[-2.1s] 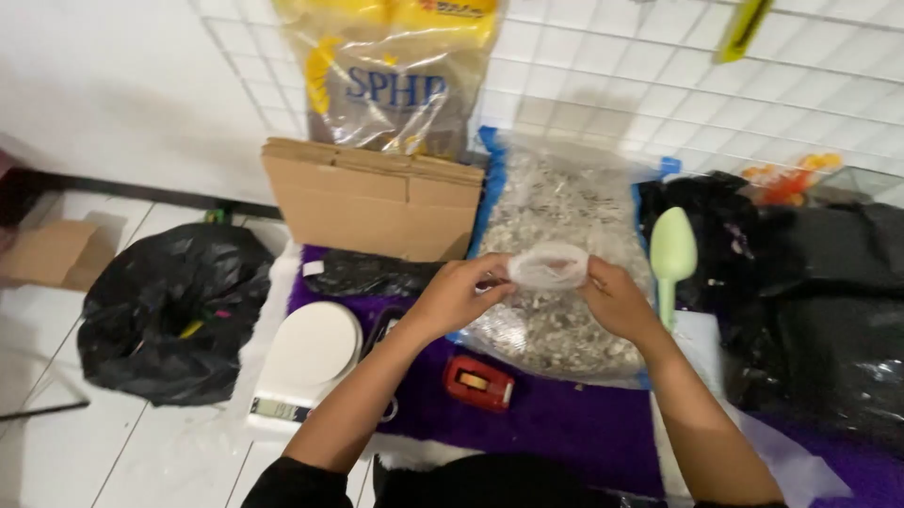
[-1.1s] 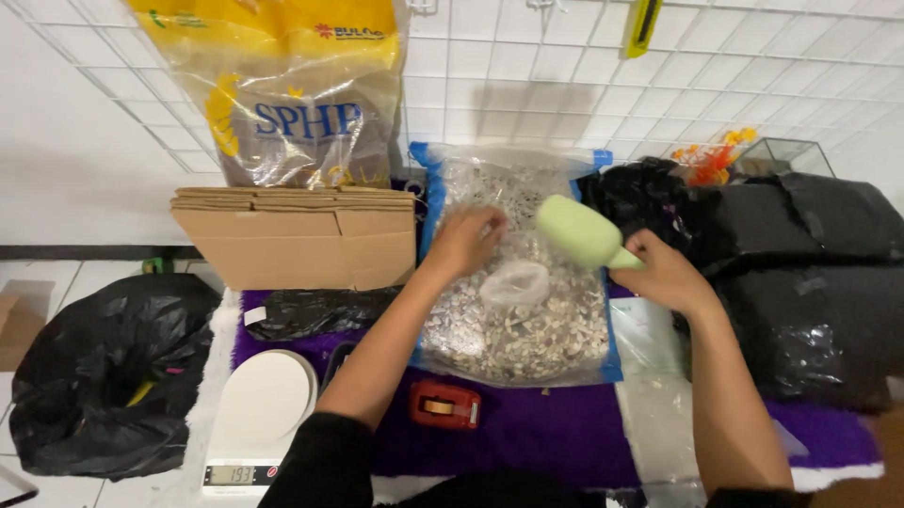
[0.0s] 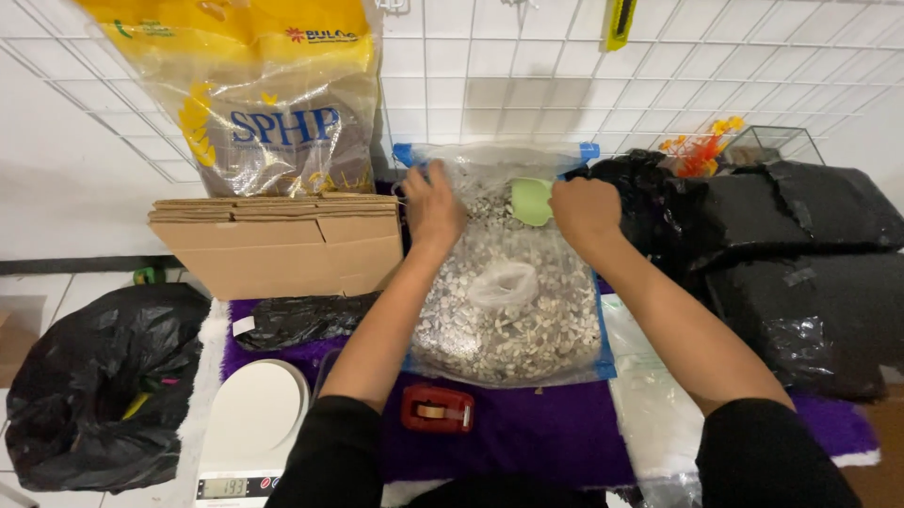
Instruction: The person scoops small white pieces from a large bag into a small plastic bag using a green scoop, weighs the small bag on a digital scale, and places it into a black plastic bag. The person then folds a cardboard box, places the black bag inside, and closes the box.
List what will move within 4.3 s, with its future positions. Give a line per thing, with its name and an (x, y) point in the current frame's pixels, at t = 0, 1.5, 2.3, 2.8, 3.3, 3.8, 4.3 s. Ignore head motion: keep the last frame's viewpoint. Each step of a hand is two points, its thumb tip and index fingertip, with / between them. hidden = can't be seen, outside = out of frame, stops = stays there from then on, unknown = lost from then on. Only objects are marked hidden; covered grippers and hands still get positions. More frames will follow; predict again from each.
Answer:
small clear plastic bag: (503, 288) (501, 292) (513, 269) stops
light green plastic scoop: (535, 202) (558, 201) (582, 243) stops
left hand: (448, 200)/(441, 171) (488, 340)/(494, 263) (503, 254)/(498, 250) (506, 247)/(508, 249) stops
right hand: (562, 205)/(570, 217) (583, 206)/(586, 218) (629, 241)/(634, 259) (616, 243)/(626, 255) (613, 234)/(624, 245) stops

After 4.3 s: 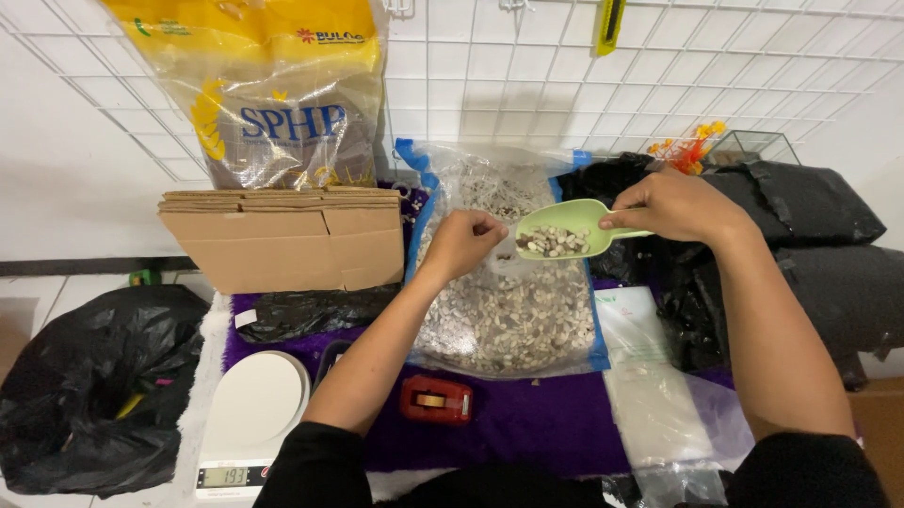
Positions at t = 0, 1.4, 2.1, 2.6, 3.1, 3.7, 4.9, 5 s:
small clear plastic bag: (510, 260) (510, 258) (509, 252) (514, 257) (492, 228) (497, 238) (510, 249) (511, 247)
light green plastic scoop: (569, 230) (569, 236) (575, 212) (515, 202) (528, 200) stops
left hand: (502, 234)/(504, 235) (499, 231)/(500, 231) (486, 221)/(493, 229) (507, 294)/(503, 250) (498, 252)/(492, 230) (511, 267)/(487, 211) (494, 250)/(494, 233) (490, 241)/(485, 222)
right hand: (609, 221)/(614, 231) (606, 228)/(612, 237) (617, 208)/(620, 217) (547, 209)/(548, 213) (530, 237)/(521, 214) (522, 235)/(520, 234) (538, 231)/(530, 223) (540, 231)/(532, 221)

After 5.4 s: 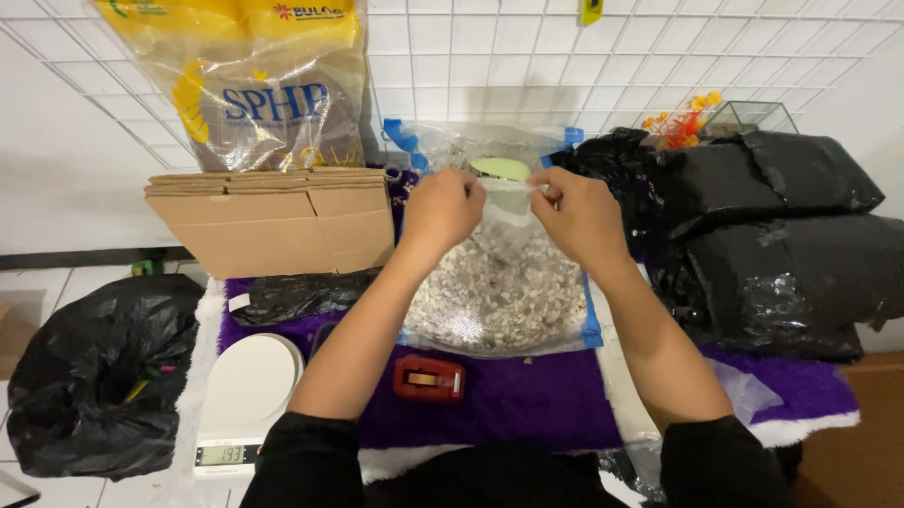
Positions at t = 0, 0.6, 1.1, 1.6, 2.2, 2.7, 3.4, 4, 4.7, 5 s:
small clear plastic bag: (507, 214) (512, 223) (520, 207) (520, 201) (506, 214) (493, 224) (499, 218) (501, 231) (500, 211) (454, 200)
left hand: (477, 194)/(476, 202) (485, 196)/(476, 190) (493, 168)/(493, 173) (459, 165)/(476, 149) (456, 173)/(467, 172) (449, 192)/(467, 174) (486, 188)/(494, 185) (491, 215)/(471, 157) (481, 259)/(471, 255) (446, 269)/(442, 250)
right hand: (535, 198)/(532, 186) (561, 194)/(540, 165) (558, 175)/(556, 169) (564, 174)/(566, 150) (561, 173)/(538, 154) (557, 184)/(533, 168) (543, 175)/(536, 173) (498, 267)/(498, 247) (512, 247)/(520, 265) (478, 241)/(473, 252)

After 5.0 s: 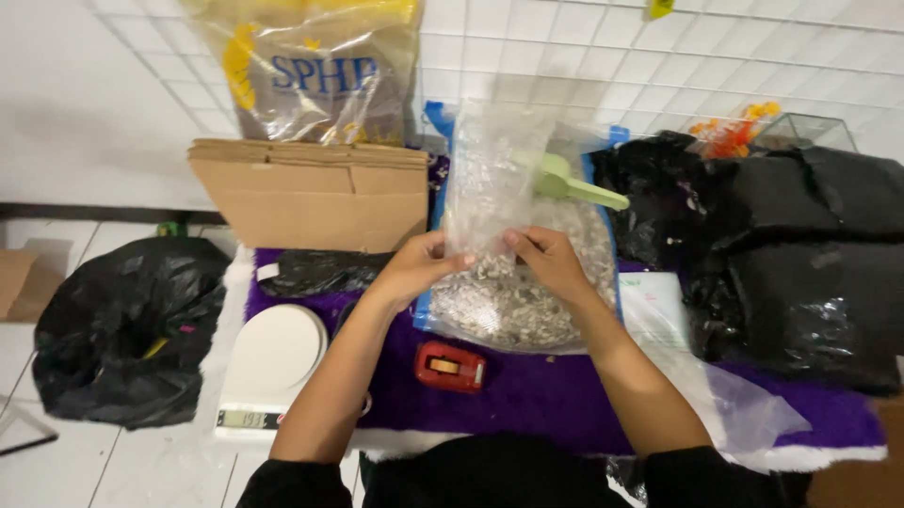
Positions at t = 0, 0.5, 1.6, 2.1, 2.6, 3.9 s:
small clear plastic bag: (492, 190) (292, 247) (265, 315) (267, 304) (266, 305) (275, 276)
left hand: (478, 259)/(475, 240) (300, 325)/(290, 302) (205, 367)/(236, 347) (193, 371)/(235, 345) (191, 371)/(237, 346) (245, 259)/(246, 260)
right hand: (511, 234)/(505, 244) (329, 281)/(317, 274) (300, 312)/(303, 307) (302, 316)/(304, 310) (300, 318)/(304, 314) (305, 304)/(300, 300)

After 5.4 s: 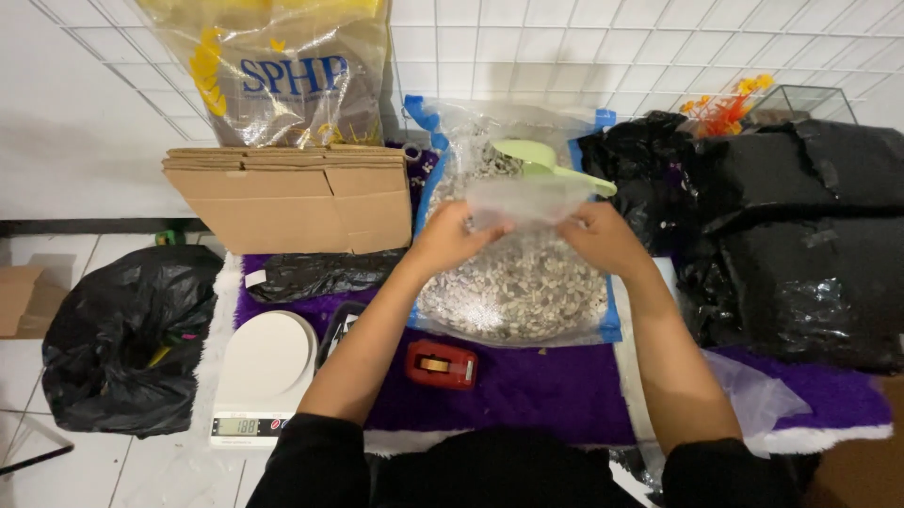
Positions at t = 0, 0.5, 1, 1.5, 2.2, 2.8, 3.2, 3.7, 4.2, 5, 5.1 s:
small clear plastic bag: (523, 209) (526, 279) (530, 319) (524, 244) (517, 207) (517, 206) (512, 212) (518, 230) (513, 239) (521, 255) (524, 256)
left hand: (515, 233)/(506, 225) (490, 287)/(511, 241) (499, 280)/(504, 273) (497, 243)/(499, 224) (500, 221)/(463, 168) (530, 249)/(531, 223) (500, 240)/(503, 234) (501, 261)/(502, 245) (499, 275)/(506, 245) (504, 284)/(503, 255) (506, 287)/(503, 260)
right hand: (567, 224)/(555, 222) (575, 266)/(529, 248) (555, 287)/(537, 278) (542, 241)/(558, 198) (534, 223)/(566, 182) (539, 234)/(532, 224) (530, 250)/(523, 231) (532, 263)/(519, 238) (531, 267)/(524, 243) (525, 289)/(528, 254) (525, 291)/(528, 256)

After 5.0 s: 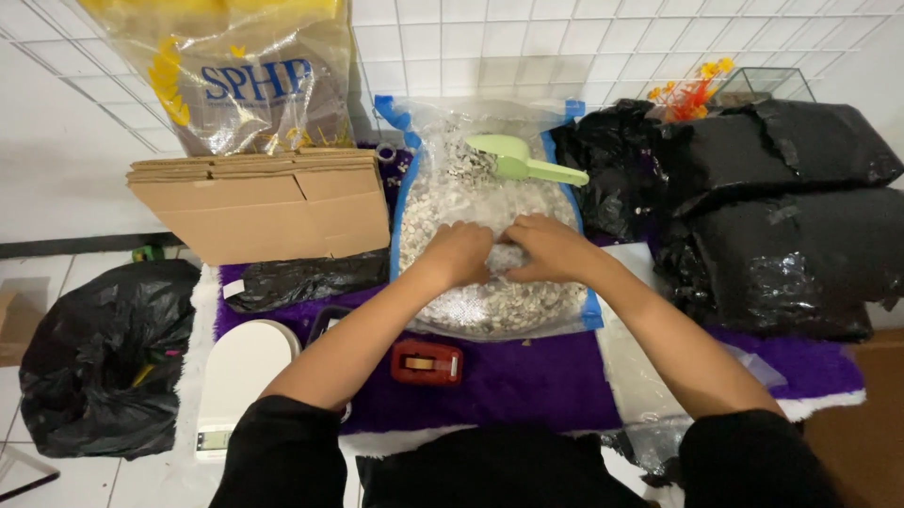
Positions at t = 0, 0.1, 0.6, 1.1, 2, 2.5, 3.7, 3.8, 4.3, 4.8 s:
small clear plastic bag: (501, 248) (505, 249) (505, 258) (507, 235) (490, 241) (489, 242) (487, 221) (490, 222) (489, 231) (494, 240)
left hand: (486, 278)/(484, 250) (489, 281)/(485, 254) (486, 286)/(492, 257) (491, 258)/(500, 226) (543, 314)/(528, 260) (544, 323)/(528, 261) (478, 240)/(475, 215) (477, 240)/(476, 215) (488, 248)/(488, 229) (494, 262)/(485, 242)
right hand: (507, 282)/(508, 247) (507, 284)/(508, 249) (509, 283)/(517, 261) (510, 253)/(506, 237) (467, 244)/(477, 211) (464, 231)/(478, 201) (495, 232)/(494, 206) (502, 236)/(500, 207) (504, 250)/(487, 218) (515, 251)/(496, 228)

